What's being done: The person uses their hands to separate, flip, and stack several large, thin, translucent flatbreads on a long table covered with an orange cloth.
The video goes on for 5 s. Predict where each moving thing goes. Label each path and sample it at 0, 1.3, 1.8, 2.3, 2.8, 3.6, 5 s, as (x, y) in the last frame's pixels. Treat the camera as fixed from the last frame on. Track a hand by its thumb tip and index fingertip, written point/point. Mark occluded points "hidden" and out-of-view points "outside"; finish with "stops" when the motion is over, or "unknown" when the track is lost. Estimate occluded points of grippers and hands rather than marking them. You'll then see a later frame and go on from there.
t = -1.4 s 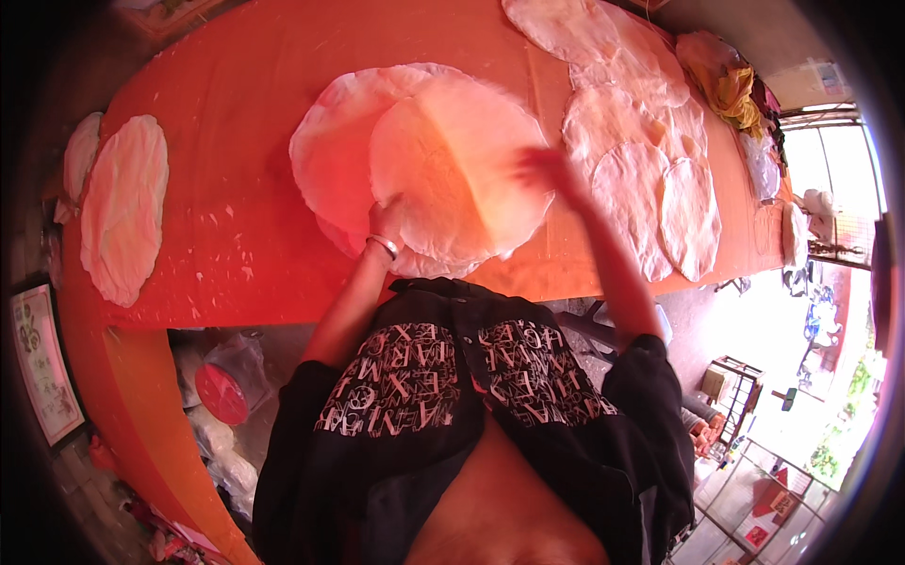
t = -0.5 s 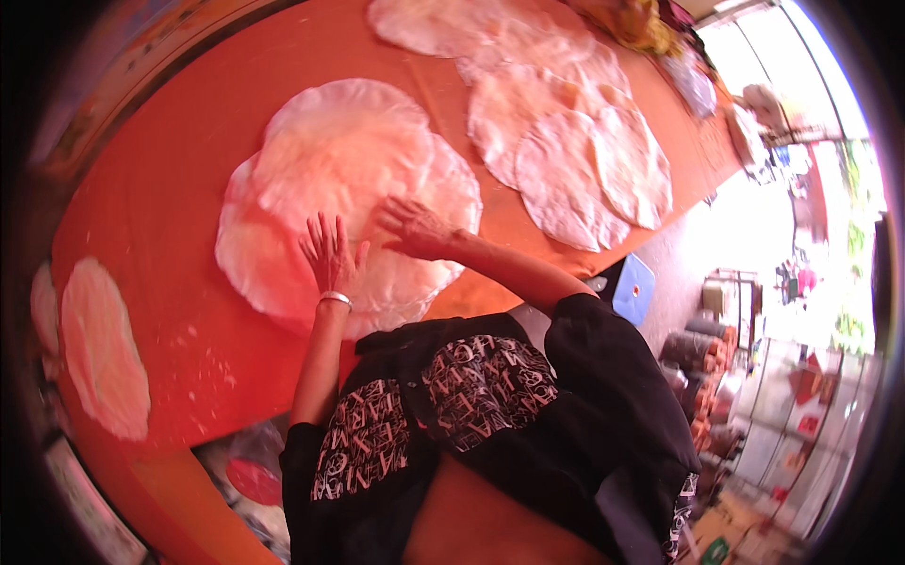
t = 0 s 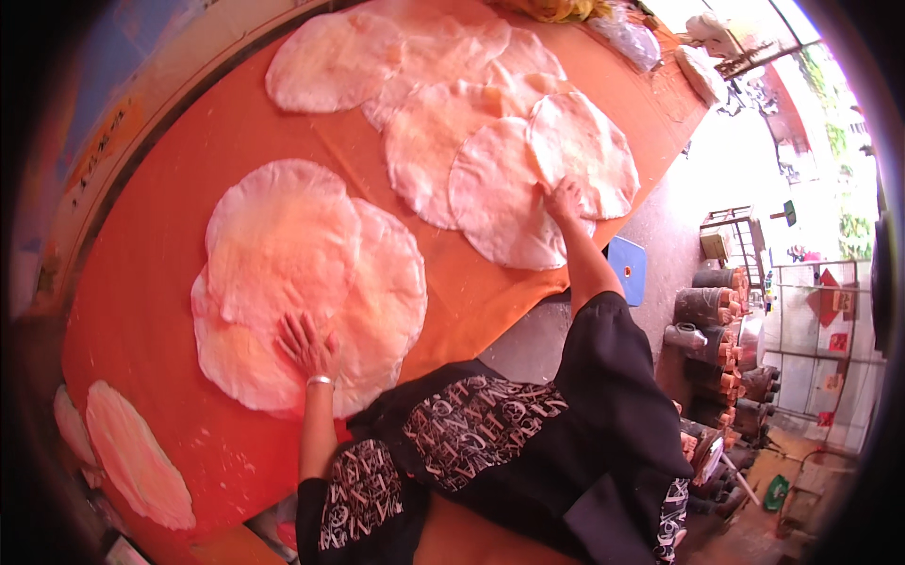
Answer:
thin round flatbread: (583, 153) (498, 247) (388, 290) (292, 346) (293, 335) stops
thin round flatbread: (583, 153) (532, 162) (532, 162) (532, 162) (532, 162) (444, 186) (331, 284)
left hand: (330, 333)/(303, 312) (416, 231)/(421, 230) (326, 259)/(333, 255) (258, 368)/(229, 369) (304, 343)/(272, 332) (364, 322)/(332, 309) (361, 310)/(324, 295)
right hand: (541, 187)/(567, 176) (435, 258)/(442, 222) (419, 292)/(415, 239) (368, 358)/(340, 327) (369, 349)/(345, 312) (484, 145)/(455, 130) (580, 181)/(580, 181)

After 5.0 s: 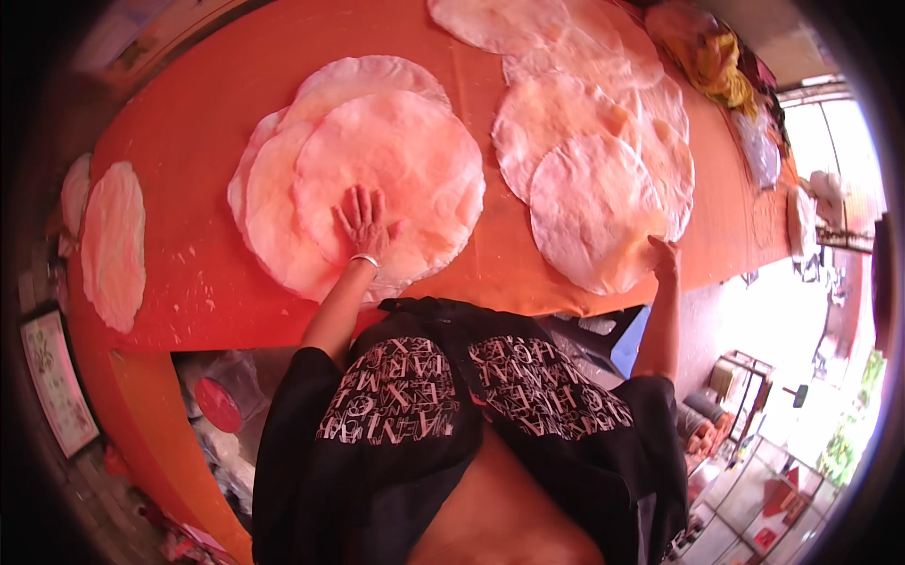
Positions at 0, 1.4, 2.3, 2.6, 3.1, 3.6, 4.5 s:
thin round flatbread: (597, 212) (380, 142) hidden hidden hidden hidden hidden
thin round flatbread: (552, 127) (556, 151) (417, 143) (421, 150) (394, 168) (408, 172) (440, 215)
thin round flatbread: hidden (561, 150) (424, 145) (414, 153) (459, 123) outside (313, 155)
left hand: (400, 221)/(377, 189) (394, 207)/(370, 178) (310, 178)/(340, 157) (349, 174)/(366, 165) (338, 193)/(336, 195) (304, 200)/(287, 196) (361, 196)/(331, 173)
right hand: (652, 234)/(652, 235) (619, 180)/(621, 189) (512, 128)/(519, 120) (375, 215)/(392, 154) (495, 122)/(491, 117) outside (470, 55)/(493, 38)

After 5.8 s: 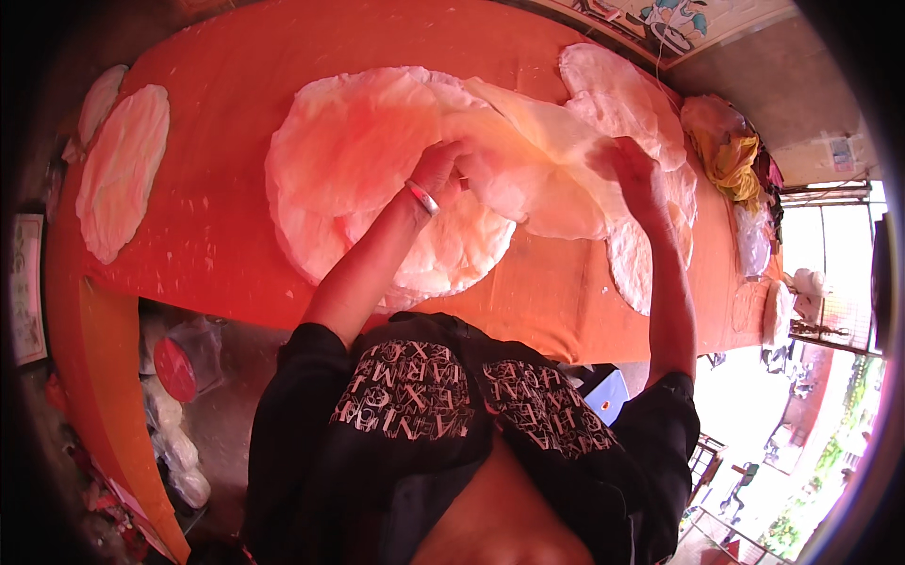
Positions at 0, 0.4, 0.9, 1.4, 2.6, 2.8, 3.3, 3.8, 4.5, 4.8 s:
thin round flatbread: (498, 158) (414, 181) (421, 231) hidden hidden hidden hidden hidden hidden hidden
thin round flatbread: (573, 169) (622, 92) (397, 115) (379, 204) (381, 202) (381, 202) (381, 202) hidden hidden hidden
thin round flatbread: hidden (595, 145) (595, 145) (595, 145) (610, 139) (629, 150) (539, 218) (442, 180) (377, 162) (350, 135)
thin round flatbread: hidden hidden hidden hidden (612, 142) (631, 152) (539, 217) (579, 188) (505, 117) (475, 170)
left hand: (471, 139)/(483, 139) (349, 191)/(347, 182) (330, 188)/(337, 190) (295, 199)/(290, 191) (410, 198)/(388, 162) (419, 189)/(399, 158) (490, 213)/(494, 214) (429, 130)/(437, 123) (339, 124)/(321, 105) (433, 212)/(424, 175)
right hand: (615, 150)/(610, 148) (682, 77)/(671, 73) (411, 184)/(398, 177) (371, 301)/(363, 277) (576, 171)/(580, 167) (602, 162)/(602, 164) (480, 242)/(495, 216) (644, 193)/(628, 182) (484, 199)/(457, 179) (470, 270)/(469, 237)

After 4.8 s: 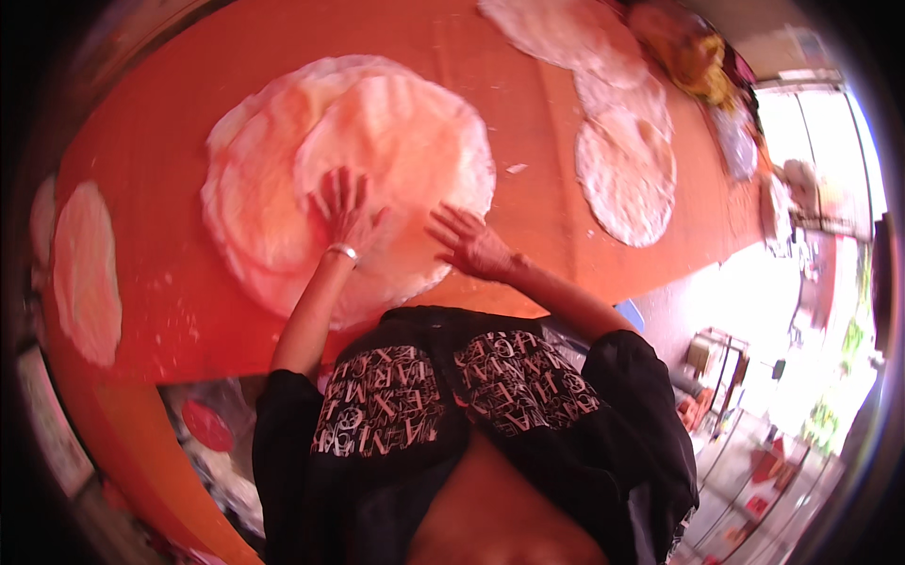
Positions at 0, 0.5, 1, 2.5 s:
thin round flatbread: (625, 177) (630, 174) (631, 161) (315, 214)
thin round flatbread: hidden (629, 176) (632, 160) outside
left hand: (386, 209)/(364, 174) (383, 210)/(363, 176) (396, 201)/(378, 169) (253, 252)/(231, 251)
right hand: (441, 258)/(430, 226) (570, 171)/(594, 157) (627, 164)/(623, 156) (441, 26)/(428, 11)

